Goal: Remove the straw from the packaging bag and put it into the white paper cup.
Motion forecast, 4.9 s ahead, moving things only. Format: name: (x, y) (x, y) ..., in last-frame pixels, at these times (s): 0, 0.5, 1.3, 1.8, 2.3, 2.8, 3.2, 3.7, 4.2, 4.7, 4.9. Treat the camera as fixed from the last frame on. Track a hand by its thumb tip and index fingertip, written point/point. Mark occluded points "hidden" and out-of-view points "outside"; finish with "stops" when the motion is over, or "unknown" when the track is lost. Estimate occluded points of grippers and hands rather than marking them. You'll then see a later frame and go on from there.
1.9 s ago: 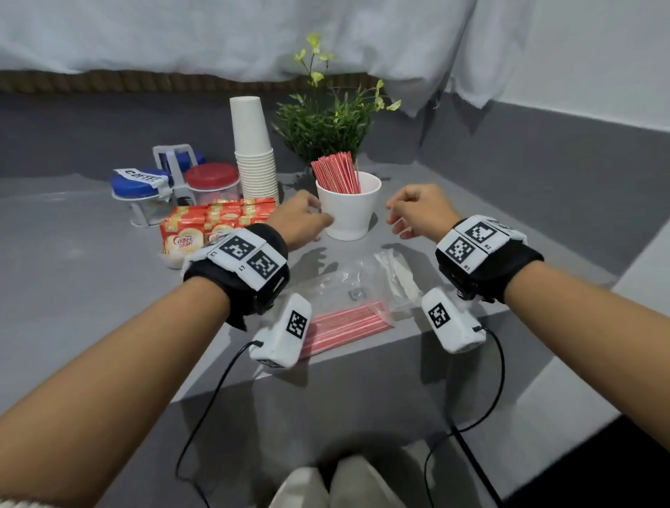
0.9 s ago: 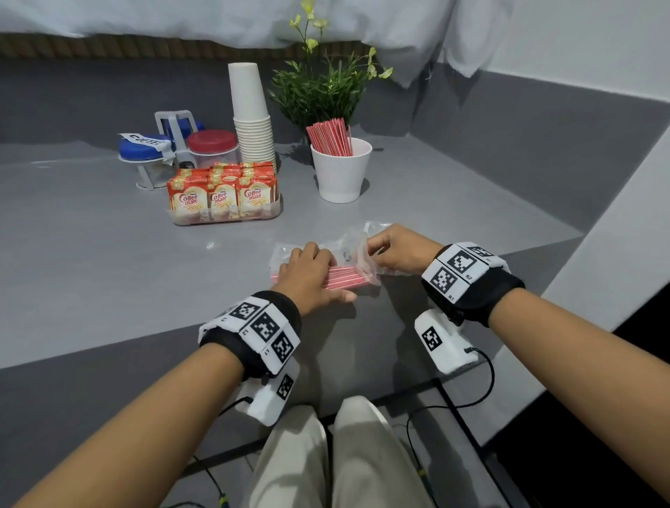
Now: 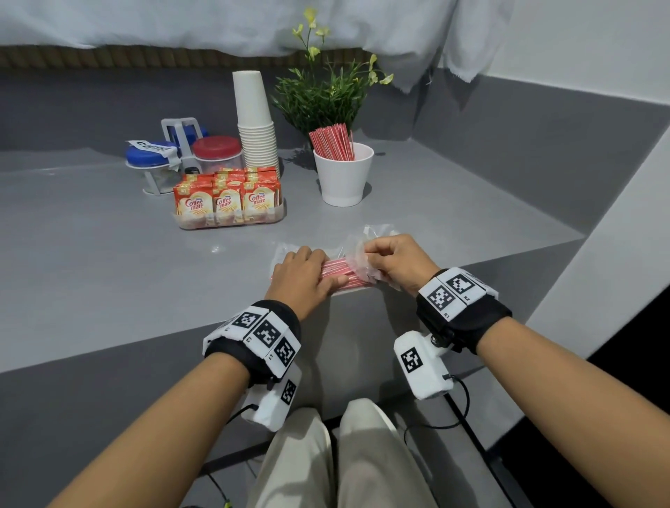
small bundle of red straws: hidden (356, 251) (377, 208) (380, 214) (381, 187) (382, 83) (364, 94) (335, 138) hidden hidden hidden
left hand: (342, 273)/(324, 264) (329, 262)/(317, 260) (334, 267)/(336, 249) (334, 271)/(333, 250) (339, 239)/(326, 236) (327, 111)/(311, 119) (330, 126)/(321, 122) (319, 136)/(320, 136) (315, 129)/(316, 125) (315, 128)/(324, 123) (321, 124)/(317, 111)
right hand: (369, 258)/(357, 252) (361, 235)/(368, 242) (362, 191)/(362, 207) (356, 182)/(364, 197) (357, 172)/(367, 195) (361, 61)/(360, 96) (348, 86)/(344, 112) (316, 150)/(329, 155) (331, 146)/(336, 149) (321, 156)/(337, 160) (342, 122)/(342, 126)

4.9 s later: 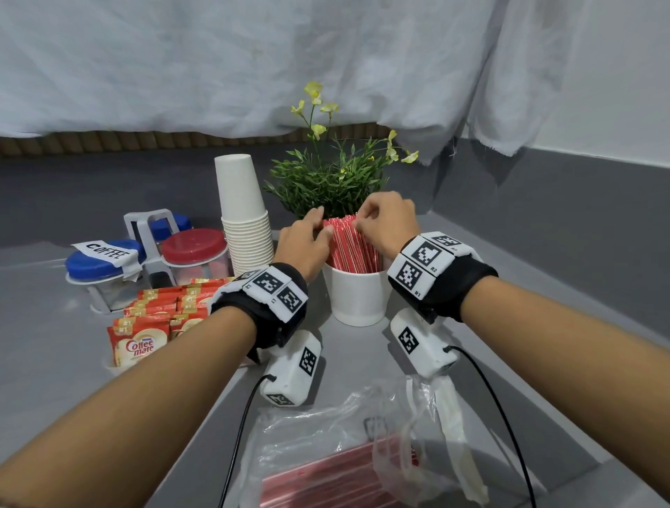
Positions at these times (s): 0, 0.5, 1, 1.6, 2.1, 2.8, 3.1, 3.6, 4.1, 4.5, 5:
clear plastic packaging bag: (354, 448) (354, 448) (354, 448) (354, 448) (362, 455) (361, 467) (363, 469) (366, 455) (373, 466) (379, 464) (373, 470)
small bundle of red straws: hidden hidden hidden hidden hidden hidden (382, 453) (440, 408) (464, 415) (469, 389) (428, 217)
left hand: (329, 220)/(323, 202) (326, 242)/(326, 215) (320, 233)/(312, 219) (329, 395)/(320, 382) outside/(319, 449) (327, 500)/(307, 484) (325, 476)/(314, 500) (332, 489)/(321, 451) (352, 504)/(347, 448) (361, 502)/(343, 440) (352, 278)/(340, 277)
right hand: (357, 216)/(357, 221) (354, 246)/(352, 213) (384, 232)/(370, 232) (419, 368)/(421, 391) (428, 495)/(387, 469) (400, 450)/(396, 471) (426, 421)/(434, 438) (426, 368)/(428, 404) (429, 390)/(444, 447) (428, 361)/(454, 420) (398, 192)/(402, 253)

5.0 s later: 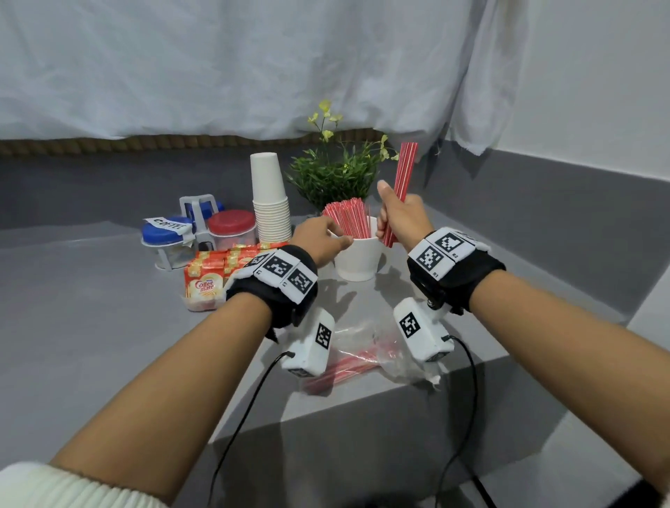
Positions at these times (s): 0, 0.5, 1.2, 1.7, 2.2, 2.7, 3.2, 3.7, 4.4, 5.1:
small bundle of red straws: (399, 194) (372, 195) hidden hidden hidden hidden hidden hidden hidden hidden
small bundle of red straws: (351, 368) (351, 368) (351, 368) (351, 368) (351, 368) (351, 368) (351, 368) (351, 368) (370, 346) (370, 340)
left hand: (351, 235)/(343, 236) (331, 218)/(316, 210) (325, 187)/(334, 196) (325, 207)/(326, 204) (336, 214)/(334, 200) (333, 214)/(329, 189) (351, 275)/(349, 278) (360, 375)/(351, 348) (355, 362)/(343, 352) (365, 370)/(352, 351)
right hand: (380, 178)/(382, 216) (355, 194)/(356, 217) (337, 234)/(346, 230) (342, 227)/(344, 234) (355, 216)/(354, 198) (368, 208)/(364, 190) (416, 227)/(409, 229) (418, 344)/(410, 357) (395, 362)/(382, 351) (377, 353)/(363, 329)

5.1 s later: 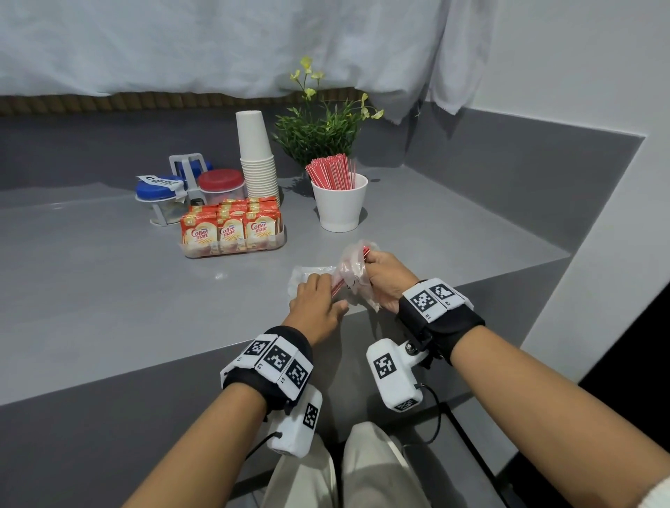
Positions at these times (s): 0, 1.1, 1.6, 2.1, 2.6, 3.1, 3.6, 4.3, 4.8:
clear plastic packaging bag: (341, 279) (343, 272) (340, 272) (351, 262) (342, 257) (358, 245) stops
small bundle of red straws: (349, 272) (386, 216) (383, 238) (381, 163) (362, 230) (381, 217) (354, 147) hidden hidden
left hand: (344, 297)/(334, 285) (344, 277)/(342, 273) (332, 280)/(328, 273) (327, 289)/(327, 262) (333, 278)/(325, 255) (353, 253)/(340, 241) (316, 163)/(309, 158) (320, 150)/(304, 157) (318, 175)/(311, 158)
right hand: (355, 284)/(343, 265) (373, 213)/(371, 216) (357, 251)/(370, 249) (367, 161)/(362, 177) (345, 231)/(352, 238) (365, 225)/(369, 230) (336, 161)/(342, 165) (333, 177)/(337, 176) (339, 171)/(337, 152)

